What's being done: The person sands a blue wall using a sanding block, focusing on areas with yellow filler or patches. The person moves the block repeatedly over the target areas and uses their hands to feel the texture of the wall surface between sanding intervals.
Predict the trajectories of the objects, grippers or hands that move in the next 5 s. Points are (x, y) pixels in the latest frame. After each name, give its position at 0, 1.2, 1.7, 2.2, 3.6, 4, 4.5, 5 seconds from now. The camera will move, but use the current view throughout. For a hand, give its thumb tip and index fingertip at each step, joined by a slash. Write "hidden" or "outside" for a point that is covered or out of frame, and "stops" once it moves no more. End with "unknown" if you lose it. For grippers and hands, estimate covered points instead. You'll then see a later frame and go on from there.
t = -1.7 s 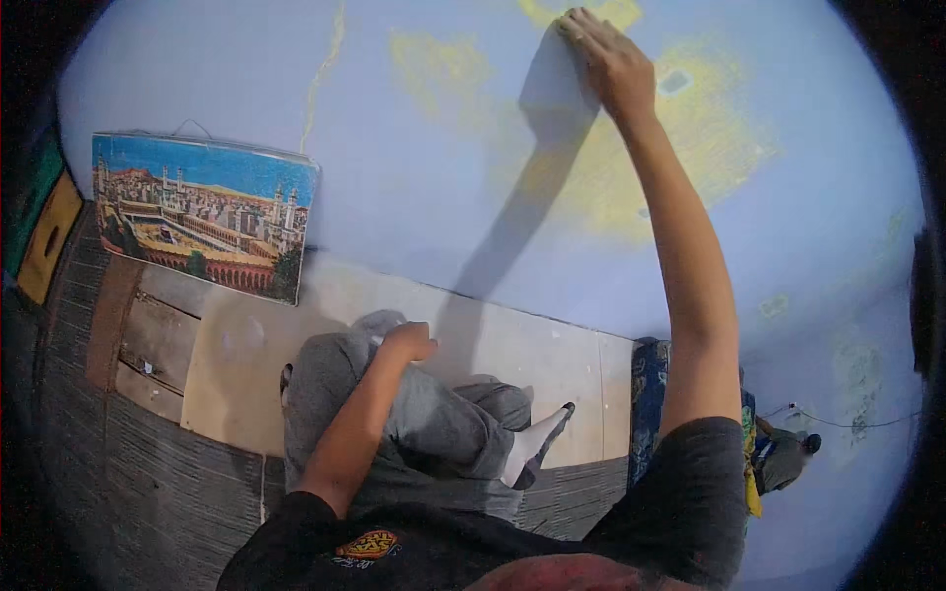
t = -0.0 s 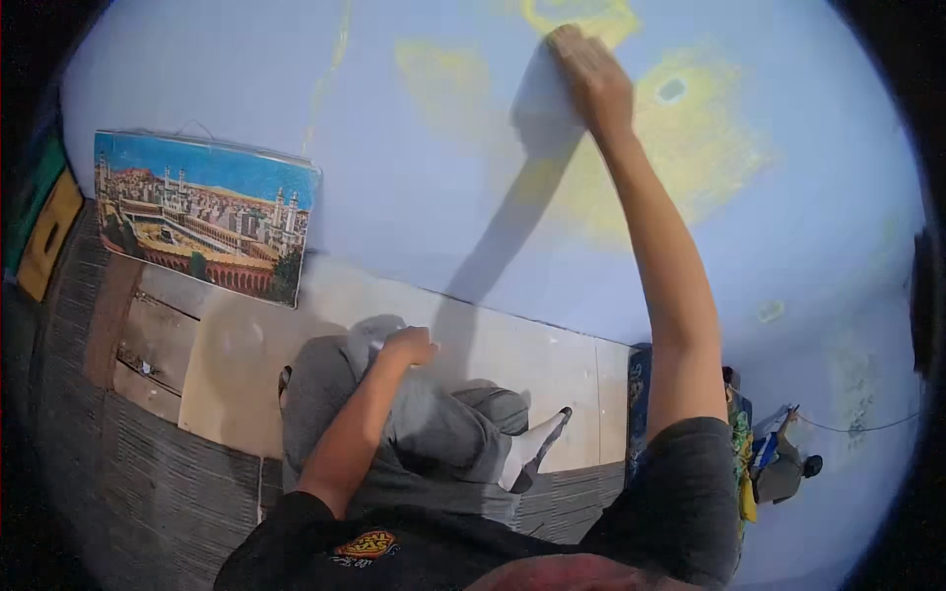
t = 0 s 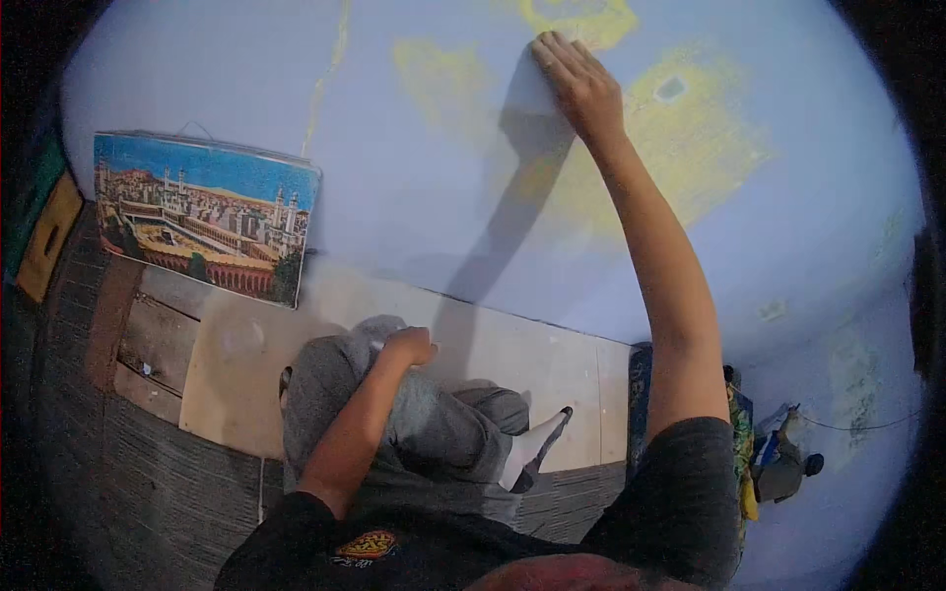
small reddish-brown sanding block: (545, 50) (551, 47) (549, 48) (553, 41) (537, 50) (583, 34) (608, 33) (599, 37)
right hand: (565, 65)/(550, 40) (563, 61)/(545, 41) (564, 57)/(545, 35) (573, 51)/(550, 30) (555, 61)/(537, 39) (582, 46)/(569, 20) (604, 49)/(594, 18) (595, 53)/(587, 27)

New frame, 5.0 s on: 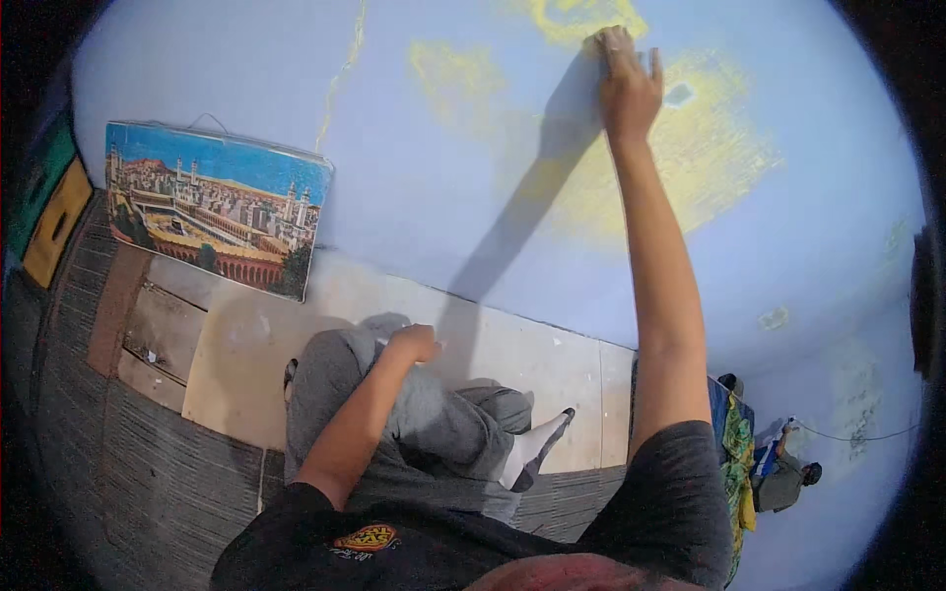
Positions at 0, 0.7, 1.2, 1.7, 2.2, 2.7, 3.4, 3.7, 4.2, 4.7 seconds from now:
small reddish-brown sanding block: (608, 41) (556, 61) (544, 60) (497, 86) (462, 349) (459, 322) (440, 319) (437, 326) (434, 331) (417, 300)
left hand: (438, 346)/(425, 342) (440, 348)/(423, 337) (442, 346)/(423, 337) (431, 346)/(418, 339) (427, 353)/(409, 347) (456, 337)/(438, 329) (435, 319)/(428, 321) (431, 324)/(423, 325) (441, 322)/(436, 324) (422, 301)/(415, 298)
right hand: (604, 57)/(596, 32) (566, 73)/(552, 50) (559, 71)/(541, 51) (525, 106)/(498, 89) (460, 343)/(460, 340) (462, 331)/(458, 326) (468, 330)/(477, 312) (460, 335)/(473, 309) (446, 336)/(441, 332) (434, 354)/(436, 337)

